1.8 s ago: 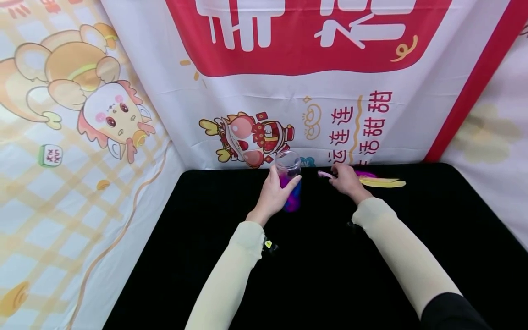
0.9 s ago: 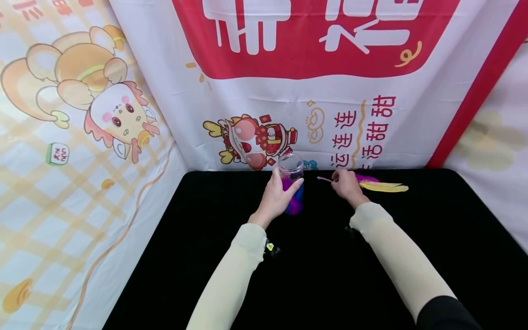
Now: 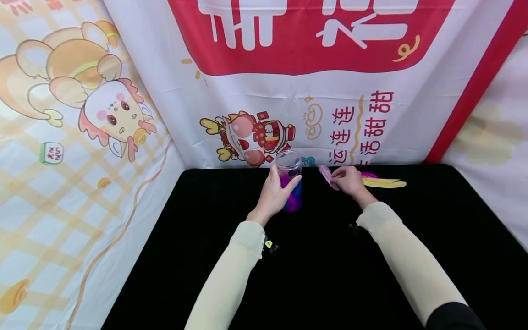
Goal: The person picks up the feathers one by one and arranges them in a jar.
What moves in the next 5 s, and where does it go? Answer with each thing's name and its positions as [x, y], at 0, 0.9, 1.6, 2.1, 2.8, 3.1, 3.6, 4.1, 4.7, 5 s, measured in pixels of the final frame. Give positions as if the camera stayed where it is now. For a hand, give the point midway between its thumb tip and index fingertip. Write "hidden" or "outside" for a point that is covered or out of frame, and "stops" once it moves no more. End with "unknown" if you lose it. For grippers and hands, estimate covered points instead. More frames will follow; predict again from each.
light pink feather: [328, 177] [329, 176] [329, 172] [327, 169] [324, 165] [322, 162] [319, 158] [314, 154] [308, 152] [305, 151]
right hand: [327, 179] [326, 176] [325, 172] [321, 170] [319, 165] [317, 163] [313, 157] [307, 154] [300, 152] [298, 151]

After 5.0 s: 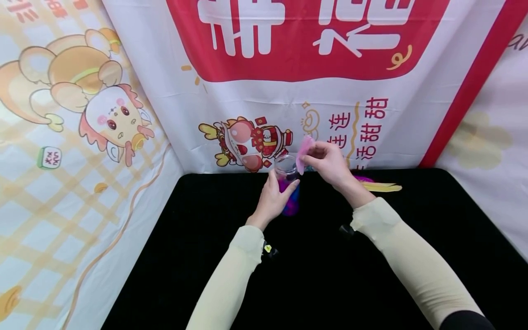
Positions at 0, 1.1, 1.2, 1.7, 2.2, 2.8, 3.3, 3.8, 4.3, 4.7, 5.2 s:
light pink feather: [303, 155] [295, 149] [295, 149] [293, 157] [287, 192] stops
right hand: [297, 156] [290, 149] [290, 148] [289, 154] [291, 155] [303, 160] [326, 163] [337, 168] [351, 170] [360, 173] [374, 175]

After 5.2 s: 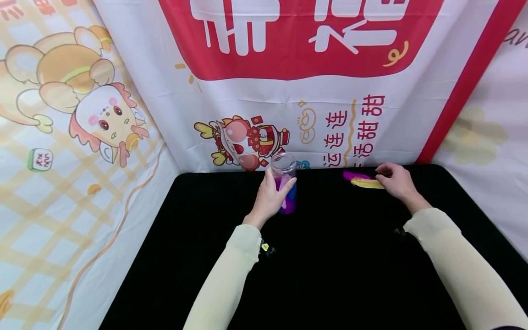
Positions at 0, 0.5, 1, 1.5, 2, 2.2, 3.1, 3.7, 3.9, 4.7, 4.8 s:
yellow feather: [371, 183] [367, 183] [369, 185] [366, 185] [361, 185] [356, 183] [342, 179] [334, 175] [333, 173] [328, 166] [327, 165]
right hand: [372, 173] [372, 180] [369, 186] [365, 188] [359, 190] [354, 189] [338, 186] [329, 181] [327, 180] [322, 172] [321, 171]

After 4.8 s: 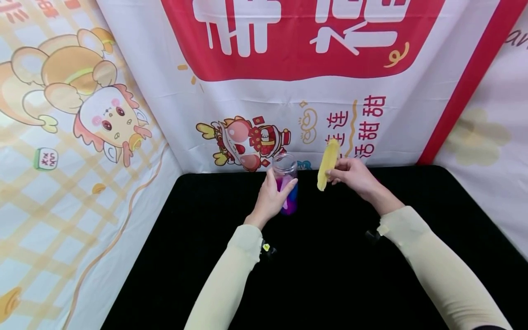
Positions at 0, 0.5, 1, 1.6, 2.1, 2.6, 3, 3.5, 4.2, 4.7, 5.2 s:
yellow feather: [328, 165] [324, 160] [320, 155] [314, 151] [310, 147] [305, 141] [300, 137] [294, 137] [290, 145] [287, 148] [281, 151]
right hand: [322, 171] [318, 167] [313, 162] [309, 157] [305, 153] [300, 147] [295, 143] [290, 144] [287, 150] [289, 153] [283, 153]

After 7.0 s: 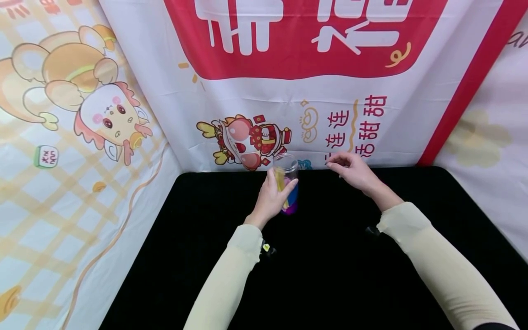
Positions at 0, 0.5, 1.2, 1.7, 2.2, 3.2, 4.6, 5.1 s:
magenta feather: [361, 179] [361, 179] [361, 179] [361, 179] [355, 174] [352, 177] [351, 168] [348, 165]
right hand: [323, 163] [337, 167] [358, 171] [364, 172] [364, 177] [350, 181] [338, 177] [336, 174]

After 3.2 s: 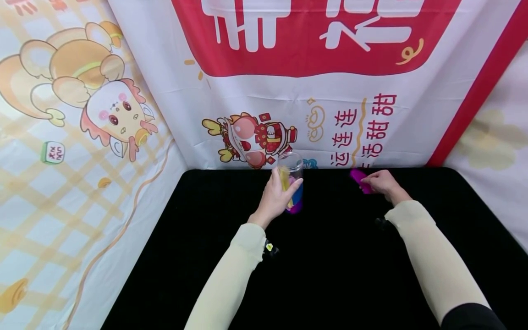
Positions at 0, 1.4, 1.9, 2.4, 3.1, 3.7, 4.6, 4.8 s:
magenta feather: [361, 182] [356, 174] [353, 172] [353, 167] [350, 155] [327, 144] [314, 141] [310, 140]
right hand: [357, 182] [345, 177] [342, 174] [339, 170] [332, 157] [316, 147] [305, 145] [302, 144]

